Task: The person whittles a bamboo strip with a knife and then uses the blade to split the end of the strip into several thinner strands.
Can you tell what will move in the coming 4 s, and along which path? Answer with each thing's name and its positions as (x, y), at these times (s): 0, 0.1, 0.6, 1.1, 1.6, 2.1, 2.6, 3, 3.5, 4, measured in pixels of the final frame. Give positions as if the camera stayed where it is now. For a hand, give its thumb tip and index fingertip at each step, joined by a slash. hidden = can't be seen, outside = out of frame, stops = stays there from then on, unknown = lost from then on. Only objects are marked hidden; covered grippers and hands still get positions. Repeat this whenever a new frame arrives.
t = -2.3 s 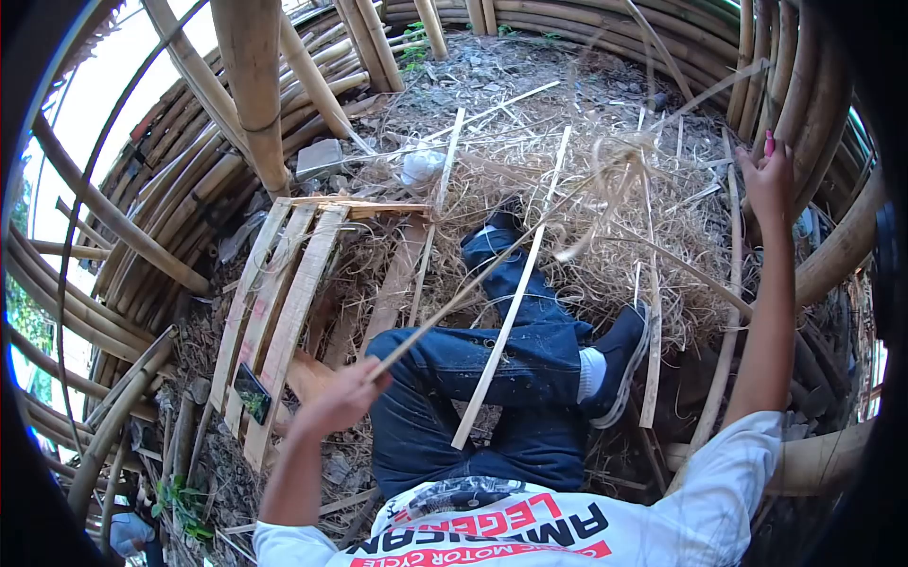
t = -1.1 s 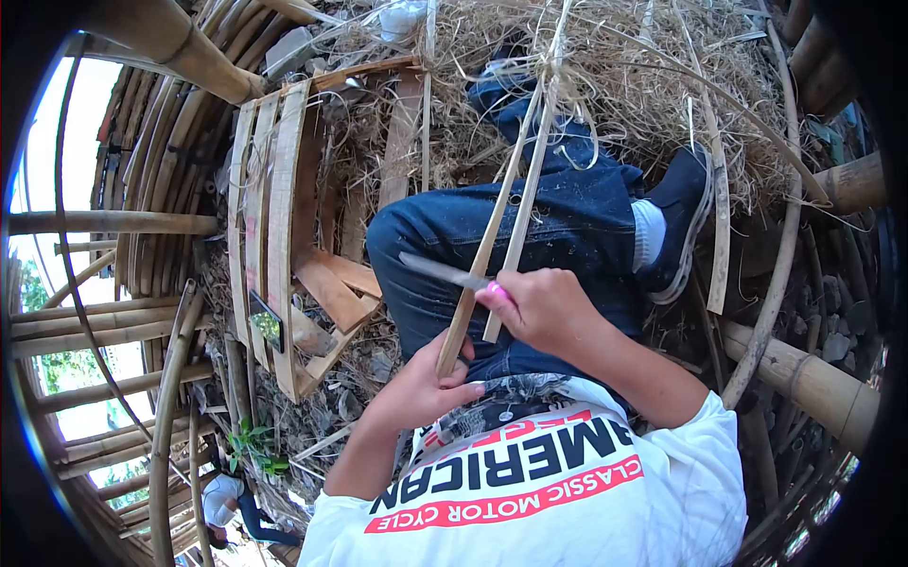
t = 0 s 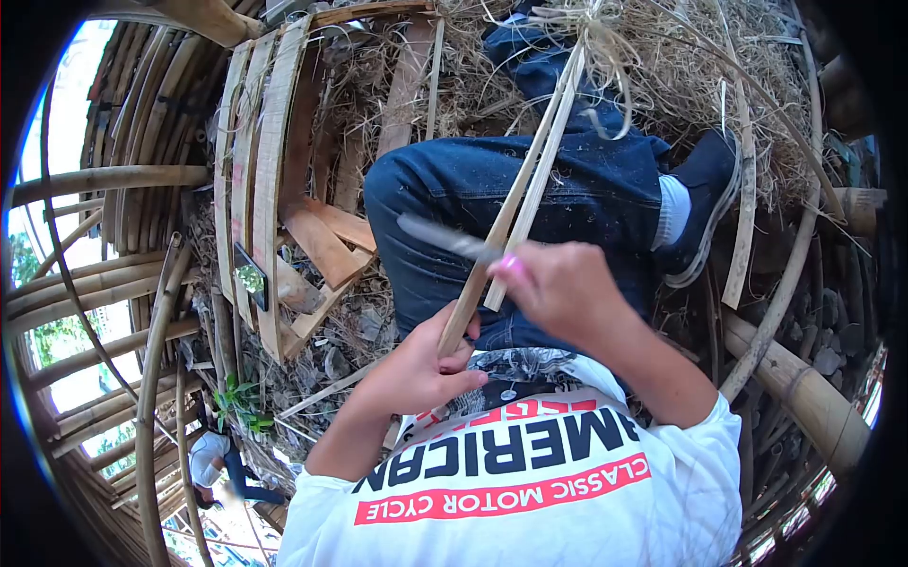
knife with pink handle: (477, 251) (480, 242) (499, 212) (510, 188) (503, 203) (488, 231) (529, 152) (546, 146) (517, 247) (498, 248)
long bamboo strip with curled shavings: (516, 193) (515, 192) (509, 197) (510, 215) (501, 234) (517, 227) stops
left hand: (486, 378)/(481, 331) (485, 381)/(480, 336) (472, 391)/(472, 346) (466, 399)/(468, 358) (466, 427)/(464, 390) (464, 431)/(469, 395) (460, 431)/(464, 397) (461, 434)/(465, 397) (468, 391)/(457, 368) (460, 377)/(444, 359)
right hand: (494, 265)/(524, 270) (495, 258)/(525, 262) (511, 227)/(536, 242) (521, 201)/(545, 218) (520, 216)/(540, 226) (504, 240)/(522, 250) (544, 167)/(566, 185) (560, 162)/(578, 183) (538, 266)/(543, 268) (512, 271)/(523, 266)

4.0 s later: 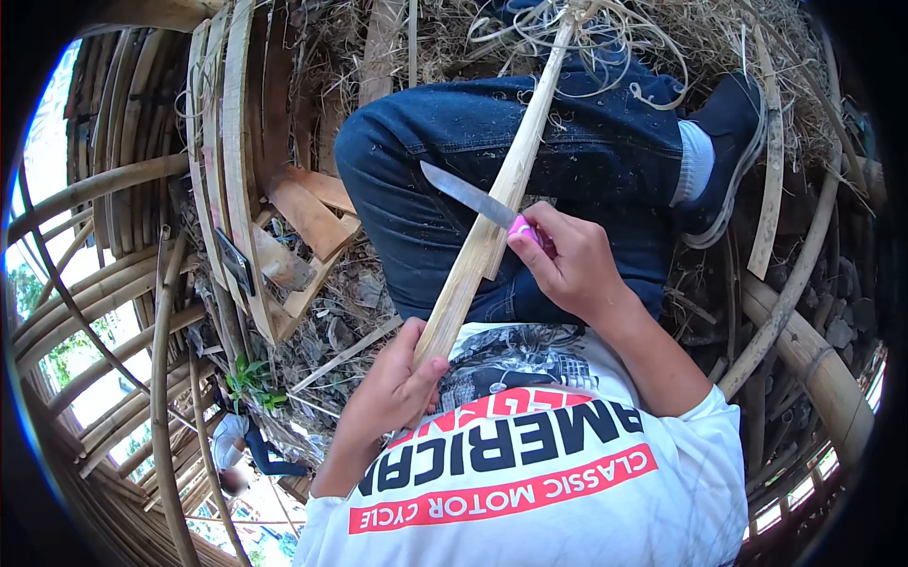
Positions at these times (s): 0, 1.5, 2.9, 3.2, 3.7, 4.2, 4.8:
knife with pink handle: (491, 210) (524, 155) (551, 101) (573, 90) (470, 259) (454, 266) (436, 304)
long bamboo strip with curled shavings: (511, 181) (516, 198) (513, 213) (512, 211) (508, 210) (490, 209) (492, 217)
left hand: (455, 362)/(437, 340) (437, 411)/(470, 345) (440, 417)/(454, 354) (441, 416)/(461, 360) (428, 411)/(451, 361) (434, 412)/(450, 376) (474, 410)/(468, 366)
right hand: (509, 237)/(522, 229) (551, 170)/(577, 188) (574, 124)/(601, 146) (580, 105)/(606, 136) (487, 282)/(532, 279) (472, 290)/(514, 280) (453, 323)/(491, 309)

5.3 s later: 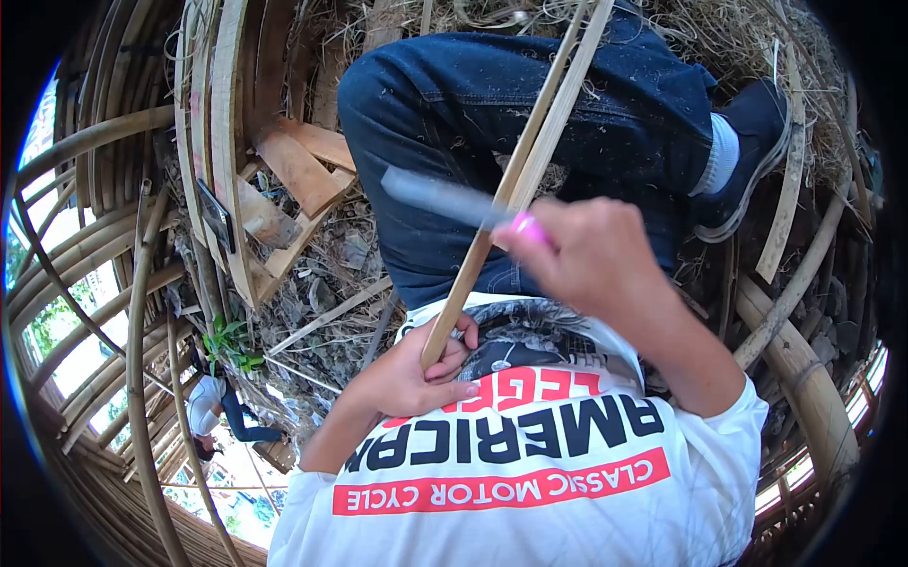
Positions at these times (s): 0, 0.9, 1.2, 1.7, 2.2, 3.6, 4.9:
knife with pink handle: (477, 210) (523, 137) (500, 168) (512, 222) (565, 133) (526, 196) (559, 169)
long bamboo strip with curled shavings: (511, 179) (514, 167) (547, 139) (557, 161) (552, 131) (562, 150) (553, 166)
left hand: (478, 390)/(473, 345) (476, 389)/(473, 343) (495, 372)/(470, 335) (474, 357)/(461, 333) (463, 337)/(444, 319) (456, 341)/(440, 318) (457, 350)/(445, 331)
right hand: (498, 234)/(536, 234) (540, 161)/(567, 182) (537, 201)/(556, 205) (542, 242)/(573, 236) (590, 161)/(623, 179) (548, 221)/(581, 230) (584, 189)/(611, 206)

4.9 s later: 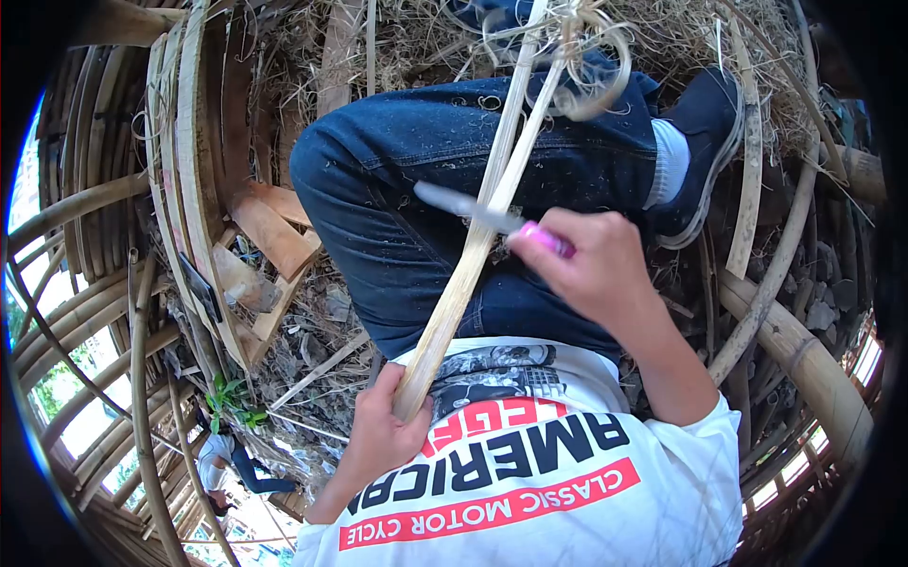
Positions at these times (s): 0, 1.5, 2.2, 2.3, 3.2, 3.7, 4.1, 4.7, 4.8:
knife with pink handle: (494, 218) (555, 131) (550, 139) (556, 140) (545, 175) (567, 154) (557, 155) (573, 148) (560, 143)
long bamboo strip with curled shavings: (497, 210) (491, 207) (488, 208) (495, 214) (503, 210) (508, 212) (509, 210) (526, 216) (513, 218)
left hand: (428, 396)/(414, 381) (431, 402)/(418, 378) (434, 401)/(419, 381) (435, 401)/(423, 381) stops
right hand: (518, 235)/(552, 244) (588, 130)/(582, 186) (579, 141)/(574, 195) (588, 140)/(593, 197) (572, 168)/(590, 224) (598, 154)/(607, 211) (592, 158)/(588, 214) (599, 153)/(604, 208) (602, 149)/(594, 199)

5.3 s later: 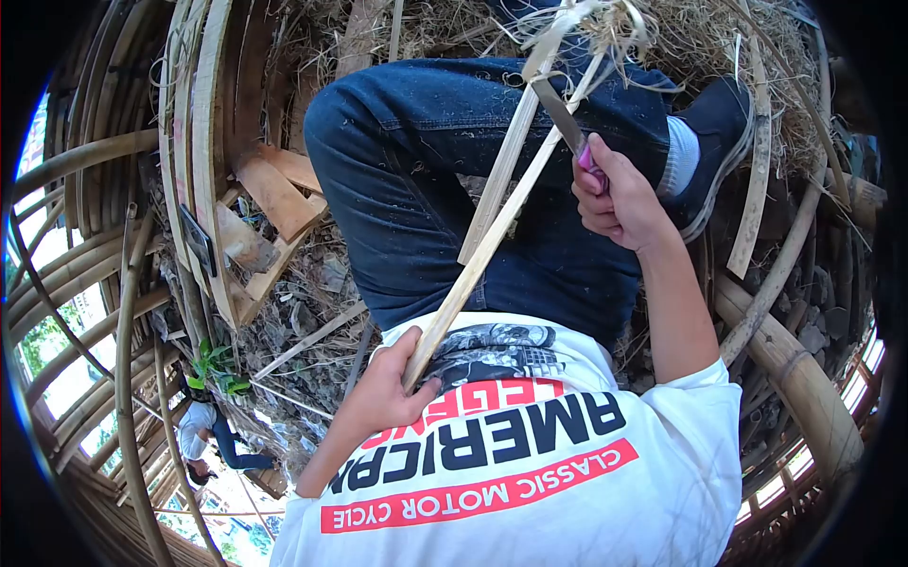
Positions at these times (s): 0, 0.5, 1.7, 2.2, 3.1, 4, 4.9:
right hand: (592, 127)/(602, 185) (601, 126)/(583, 169) (601, 119)/(615, 174) (595, 131)/(582, 173) (594, 135)/(610, 186) (585, 137)/(594, 190) (584, 141)/(604, 195)

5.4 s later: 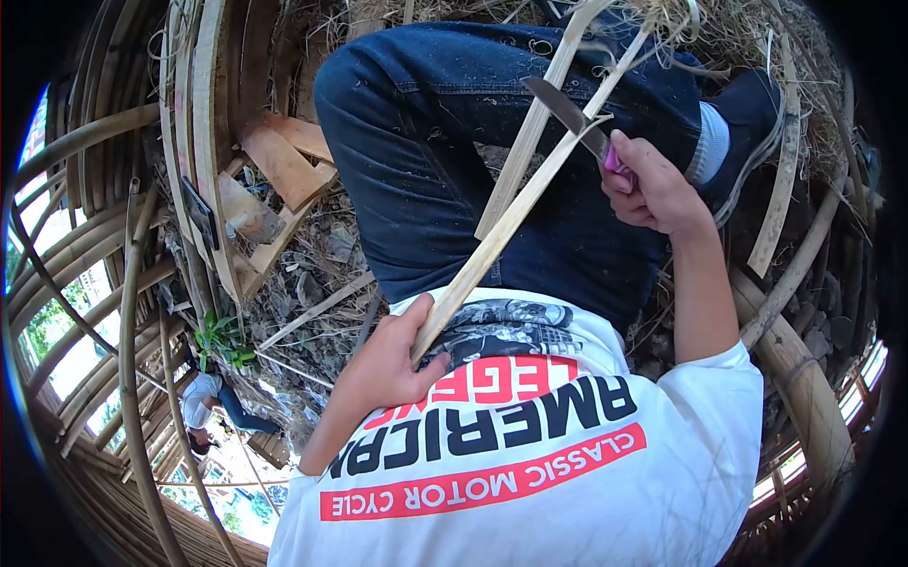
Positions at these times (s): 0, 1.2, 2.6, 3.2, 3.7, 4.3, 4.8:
knife with pink handle: (585, 130) (554, 151) (550, 177) (566, 205) (562, 201) (569, 204) (568, 210)
long bamboo strip with curled shavings: (539, 181) (535, 178) (545, 188) (567, 197) (562, 193) (564, 196) (574, 202)
right hand: (613, 124)/(630, 181) (583, 147)/(607, 206) (576, 175)/(593, 236) (592, 201)/(602, 250) (581, 200)/(592, 262) (599, 203)/(587, 263) (582, 222)/(589, 240)

